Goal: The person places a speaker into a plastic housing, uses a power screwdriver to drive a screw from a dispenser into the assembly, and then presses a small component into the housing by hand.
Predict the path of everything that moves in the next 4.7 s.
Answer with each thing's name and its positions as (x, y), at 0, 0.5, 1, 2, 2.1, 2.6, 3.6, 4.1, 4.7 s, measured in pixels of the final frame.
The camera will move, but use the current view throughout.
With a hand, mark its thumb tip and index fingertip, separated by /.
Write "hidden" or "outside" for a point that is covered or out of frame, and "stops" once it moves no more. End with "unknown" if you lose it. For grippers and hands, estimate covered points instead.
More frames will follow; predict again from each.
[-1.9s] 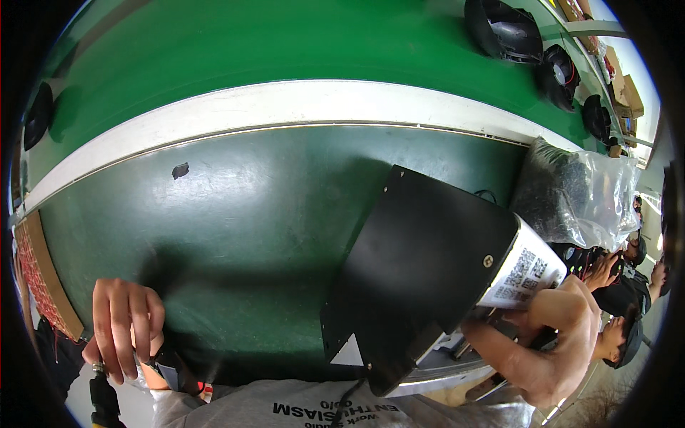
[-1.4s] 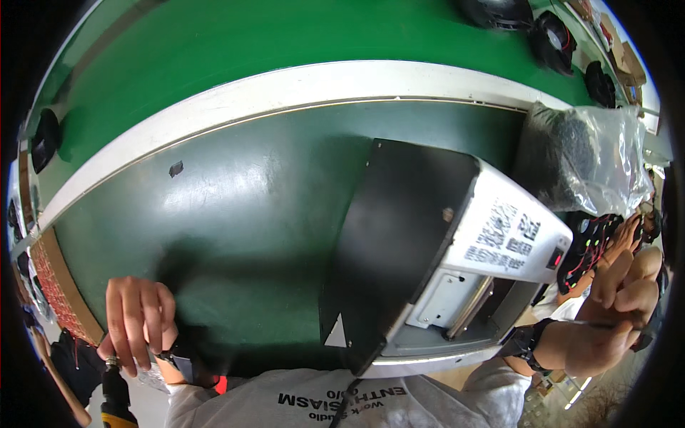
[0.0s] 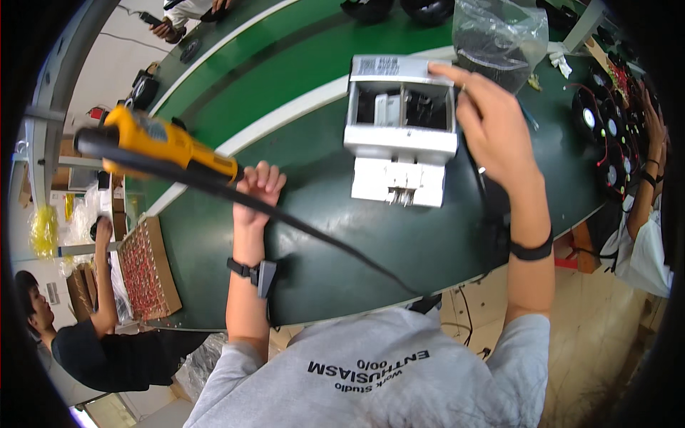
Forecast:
yellow power screwdriver: (161, 148) (238, 90) (444, 122) (479, 104) (487, 111) (512, 232) (565, 210) (579, 181) (551, 125)
left hand: (238, 179)/(252, 187) (262, 174)/(284, 179) (328, 209)/(339, 204) (305, 171)/(304, 170) (308, 170)/(306, 169) (301, 167)/(298, 164) (295, 173)/(295, 170) (295, 172)/(293, 171) (324, 162)/(320, 158)
right hand: (466, 103)/(439, 71) (516, 95)/(514, 73) (584, 152)/(583, 137) (351, 155)/(413, 76) (359, 143)/(394, 63) (476, 257)/(463, 157) (512, 196)/(525, 116) (507, 184)/(515, 114) (493, 228)/(544, 151)

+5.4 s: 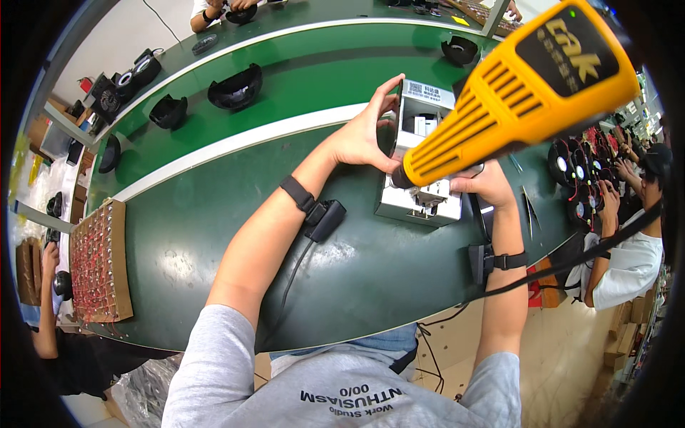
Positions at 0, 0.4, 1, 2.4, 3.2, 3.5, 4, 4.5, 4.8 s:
black and silver screw dispenser: (423, 150) (421, 87) (375, 12) outside (337, 52) (370, 95) (422, 142) (434, 171) (429, 163)
yellow power screwdriver: (514, 96) (514, 96) (514, 96) (514, 96) (514, 96) (514, 96) (514, 96) (514, 96) (470, 87)
left hand: (401, 170)/(399, 76) (399, 80)/(384, 7) outside unknown
right hand: (447, 189)/(469, 119) (467, 125)/(464, 98) outside outside (360, 3)/outside (386, 92)/(410, 30) (469, 165)/(465, 97) (543, 171)/(563, 133) (427, 356)/(440, 341)

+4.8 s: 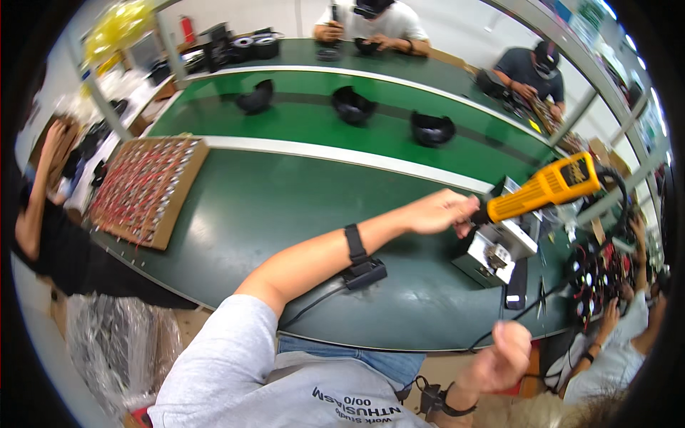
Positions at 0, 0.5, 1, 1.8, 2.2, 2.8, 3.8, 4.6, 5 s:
yellow power screwdriver: (541, 189) (548, 237) (549, 213) (518, 217) stops
black plastic housing: (255, 98) (255, 98) (271, 96) (434, 229) (429, 260) (414, 269) (414, 275) (414, 277) (420, 274)
round speaker with red wire: hidden hidden hidden (394, 224) (420, 265) (417, 276) stops
left hand: (474, 200)/(475, 225) (372, 169)/(368, 157) (275, 101)/(252, 94) (369, 243)/(375, 202) (407, 295)/(428, 246) (396, 303)/(424, 253) (398, 309)/(423, 258) (393, 307)/(412, 280) (393, 298)/(410, 278)
right hand: (485, 353)/(500, 338) (501, 247)/(513, 206) (511, 225)/(523, 196) (396, 263)/(402, 250) (420, 278)/(435, 273) (414, 283)/(430, 273) (414, 290)/(428, 271) (433, 284)/(447, 268) (548, 228)/(552, 206)

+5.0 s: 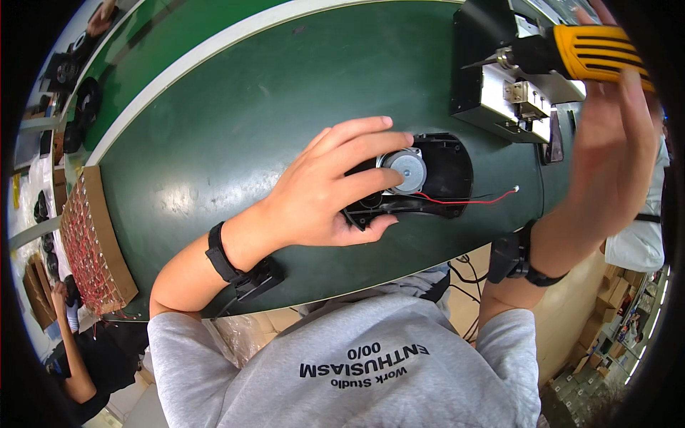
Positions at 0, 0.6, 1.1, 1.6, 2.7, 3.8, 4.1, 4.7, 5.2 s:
yellow power screwdriver: (594, 53) hidden hidden (566, 199) (398, 127) (656, 168) (655, 147) (591, 249) (547, 222)
black plastic housing: (412, 180) (414, 174) (420, 171) (392, 172) (380, 161) (397, 173) (404, 168) (389, 164) (387, 157)
left hand: (383, 215)/(398, 181) (380, 211)/(401, 192) (383, 213)/(405, 191) (400, 211)/(413, 195) (402, 217)/(404, 204) (389, 207)/(404, 192) (379, 210)/(402, 187) (390, 204)/(404, 191) (389, 208)/(403, 195)

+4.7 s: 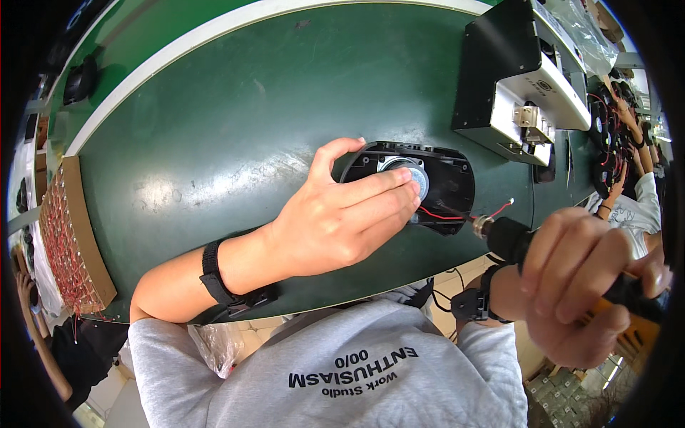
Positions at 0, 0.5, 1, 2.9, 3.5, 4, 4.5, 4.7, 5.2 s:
yellow power screwdriver: (599, 294) (575, 301) (574, 300) (589, 255) (599, 116) (657, 145) hidden hidden hidden
black plastic housing: (409, 187) (407, 182) (407, 175) (407, 185) outside outside outside stops
round speaker with red wire: (405, 180) (405, 152) (392, 150) (297, 229) hidden hidden hidden hidden hidden
left hand: (388, 216)/(405, 205) (388, 220)/(404, 209) (391, 214)/(409, 203) (394, 217)/(406, 198) outside outside (396, 136)/(405, 124) (400, 117)/(404, 116) (408, 114)/(412, 116)
right hand: (617, 329)/(653, 273) (561, 314)/(613, 255) (557, 304)/(610, 245) (550, 275)/(582, 215) (527, 115)/(529, 78) (437, 108)/(407, 109) (394, 149)/(404, 68) (390, 143)/(382, 108) (411, 124)/(405, 74)

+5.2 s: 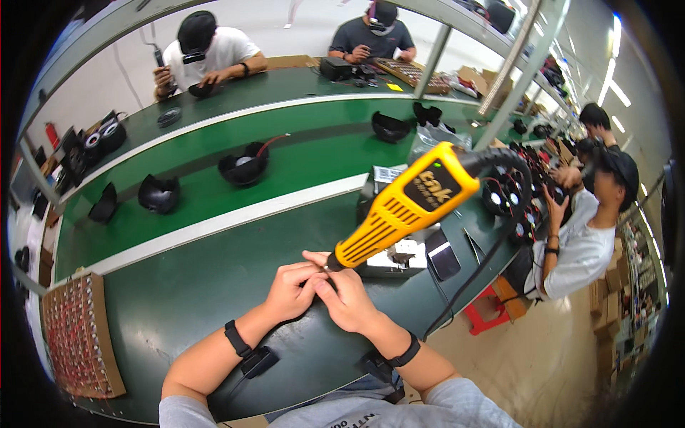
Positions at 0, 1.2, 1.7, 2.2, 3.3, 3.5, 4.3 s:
black plastic housing with speaker: hidden (62, 236) (62, 236) (62, 236) (62, 236) (62, 236) (115, 221)
left hand: (322, 275)/(326, 276) (330, 276)/(330, 281) (264, 366)/(264, 368) (334, 279)/(329, 280) (328, 268)/(329, 274) (299, 238)/(292, 236) (125, 244)/(110, 217)

